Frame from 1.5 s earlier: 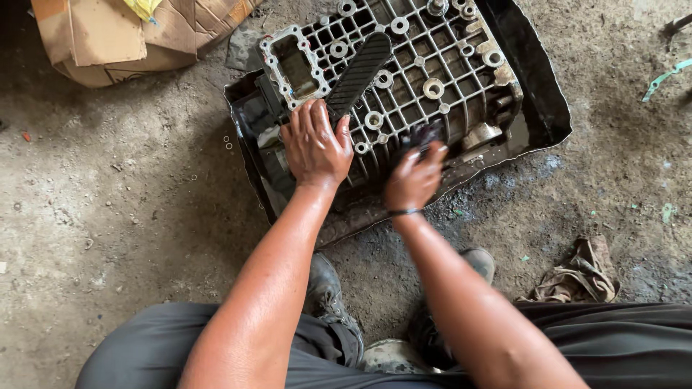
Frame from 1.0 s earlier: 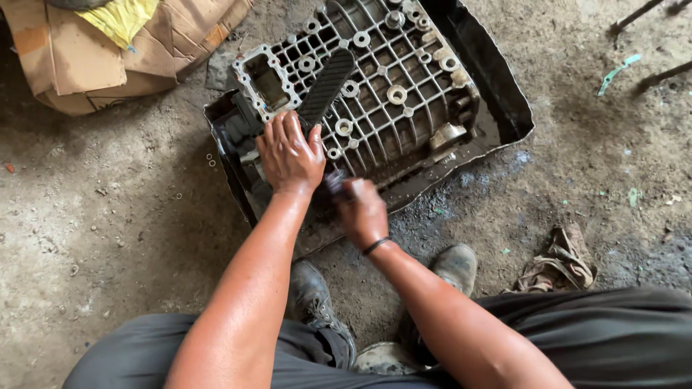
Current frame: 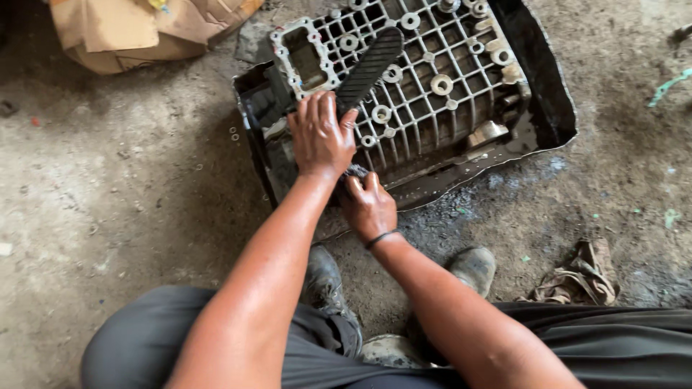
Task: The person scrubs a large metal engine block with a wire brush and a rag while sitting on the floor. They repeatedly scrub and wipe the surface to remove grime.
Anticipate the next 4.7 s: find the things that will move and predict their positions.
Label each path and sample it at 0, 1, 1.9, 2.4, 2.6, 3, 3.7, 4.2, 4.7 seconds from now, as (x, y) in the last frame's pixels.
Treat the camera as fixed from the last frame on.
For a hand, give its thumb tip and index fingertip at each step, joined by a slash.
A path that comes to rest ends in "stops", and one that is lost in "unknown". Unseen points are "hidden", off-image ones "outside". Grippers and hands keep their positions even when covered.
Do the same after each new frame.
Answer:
black wire brush: (367, 73) (340, 85) (351, 94) (352, 94) (350, 96) (352, 91) (351, 92) stops
dark oily rag: (355, 177) (337, 175) (346, 154) (352, 161) (378, 183) (368, 152) (438, 122) (412, 157) (357, 180)
left hand: (352, 111)/(329, 97) (336, 125)/(311, 100) (342, 134)/(309, 99) (344, 135)/(312, 98) stops
right hand: (345, 198)/(350, 183) (337, 188)/(328, 175) (353, 168)/(348, 153) (366, 170)/(362, 158) (372, 186)/(373, 174) (372, 158)/(375, 142) (435, 139)/(450, 134) (435, 157)/(432, 160) (367, 185)/(368, 175)

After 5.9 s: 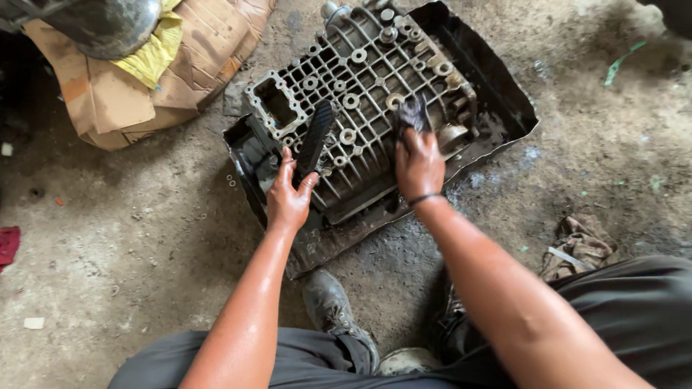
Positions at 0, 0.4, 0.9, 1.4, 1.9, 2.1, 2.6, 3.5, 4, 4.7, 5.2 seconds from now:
dark oily rag: (410, 116) (419, 131) (439, 128) (430, 120) (424, 124) (428, 131) (430, 122) (427, 116) (423, 120) (414, 131) (416, 132)
right hand: (402, 144)/(408, 134) (408, 146)/(420, 139) (444, 134)/(448, 122) (429, 125)/(437, 115) (423, 135)/(428, 124) (427, 136)/(433, 124) (428, 128)/(436, 122) (423, 131)/(435, 109) (427, 118)/(435, 112) (414, 142)/(422, 123) (416, 147)/(425, 127)

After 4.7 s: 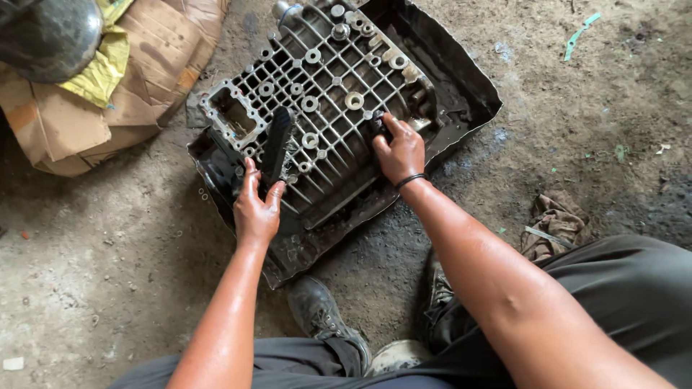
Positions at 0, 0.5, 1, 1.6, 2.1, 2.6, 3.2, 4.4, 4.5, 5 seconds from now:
black wire brush: (275, 148) (276, 147) (282, 151) (287, 149) (288, 151) (291, 147) (292, 149) (281, 141) (279, 137) (278, 73)
dark oily rag: (379, 126) (382, 127) (383, 140) (381, 156) (375, 163) (377, 134) (378, 144) (424, 157) (425, 162) (479, 119)
left hand: (283, 184)/(246, 158) (286, 184)/(250, 158) (288, 186)/(251, 161) (289, 187)/(251, 162) (289, 188)/(249, 163) (290, 188)/(251, 163) (289, 188)/(249, 162) (285, 179)/(260, 173) (280, 174)/(254, 168) (274, 103)/(265, 108)
right hand: (381, 138)/(387, 117) (384, 142)/(390, 121) (381, 159)/(390, 135) (379, 177)/(382, 142) (380, 171)/(377, 141) (376, 148)/(377, 134) (375, 148)/(374, 136) (425, 160)/(434, 159) (428, 161)/(436, 159) (489, 113)/(490, 114)

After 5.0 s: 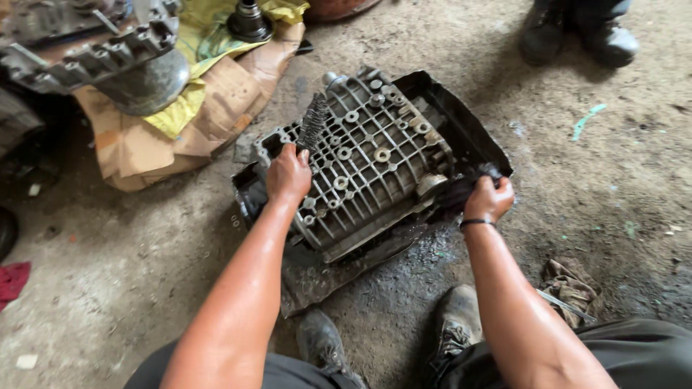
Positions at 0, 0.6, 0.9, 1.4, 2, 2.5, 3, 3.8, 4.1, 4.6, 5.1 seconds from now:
black wire brush: (309, 130) (290, 130) stops
dark oily rag: (476, 182) (457, 167) (448, 181) (435, 180) (439, 173) (405, 137) (321, 156) (406, 153) (382, 179) (379, 199) (363, 190)
left hand: (306, 150)/(297, 155) (367, 185)/(355, 161) (362, 187)/(349, 162) (358, 189)/(347, 165) (356, 196)/(346, 172) (337, 183)/(322, 161) (310, 150)/(334, 155) (309, 222)/(295, 178) (315, 231)/(295, 189) stops
right hand: (484, 177)/(484, 178) (462, 165)/(465, 153) (450, 183)/(448, 177) (439, 193)/(436, 189) (444, 178)/(441, 174) (412, 135)/(410, 124) (308, 152)/(323, 153) (403, 162)/(416, 145) (375, 195)/(385, 181) (378, 200)/(383, 183) (357, 208)/(365, 190)

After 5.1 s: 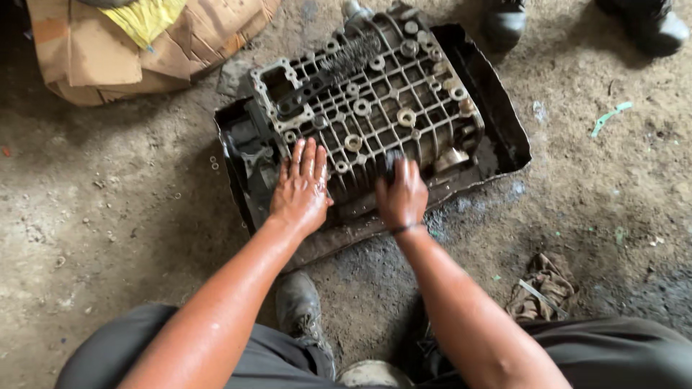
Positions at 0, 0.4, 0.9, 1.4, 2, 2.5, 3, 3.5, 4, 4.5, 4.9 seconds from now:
dark oily rag: (391, 166) (387, 167) (389, 162) (376, 174) (377, 178) (372, 183) (367, 190) (359, 182) (352, 184) (366, 182) (357, 183)
left hand: (328, 200)/(318, 148) (327, 198)/(317, 147) (325, 196)/(315, 145) (322, 194)/(313, 146) (324, 193)/(314, 142) (317, 190)/(312, 144) (315, 188)/(314, 145) (320, 196)/(310, 143) (320, 198)/(310, 143) (330, 187)/(315, 143) (323, 167)/(319, 151)
right hand: (380, 185)/(394, 167) (380, 183)/(395, 161) (379, 181)/(394, 161) (370, 192)/(383, 165) (365, 193)/(384, 163) (362, 202)/(377, 176) (353, 205)/(374, 169) (352, 207)/(366, 176) (353, 211)/(364, 178) (360, 210)/(371, 173) (355, 205)/(366, 173)

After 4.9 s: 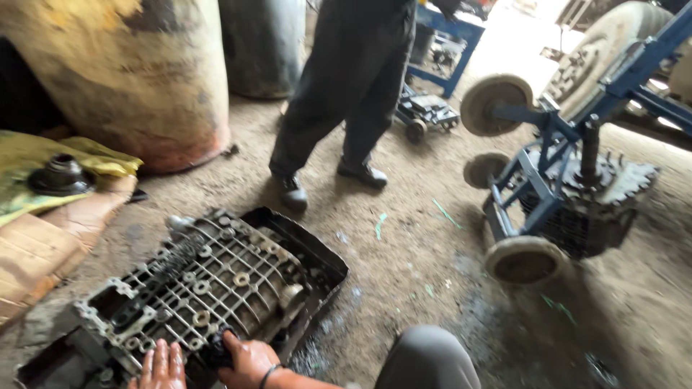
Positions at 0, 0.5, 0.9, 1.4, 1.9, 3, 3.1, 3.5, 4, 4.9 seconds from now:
dark oily rag: (218, 351) (221, 354) (222, 346) (217, 348) (217, 343) (218, 343) (219, 340) (211, 355) (217, 358) (349, 258)
left hand: (180, 353)/(171, 338) (184, 333)/(181, 325) (190, 358)/(177, 336) outside/(171, 339) (182, 377)/(166, 337) (180, 367)/(170, 332) (180, 367)/(171, 332) (181, 366)/(170, 330) (182, 374)/(167, 330) (195, 348)/(169, 338)
right hand: (223, 375)/(226, 336) (226, 371)/(228, 335) (227, 375)/(231, 338) (223, 376)/(228, 331) (222, 374)/(229, 326) (220, 363)/(228, 330) (216, 360)/(222, 332) (214, 380)/(210, 354) (220, 384)/(216, 358) (345, 258)/(351, 254)

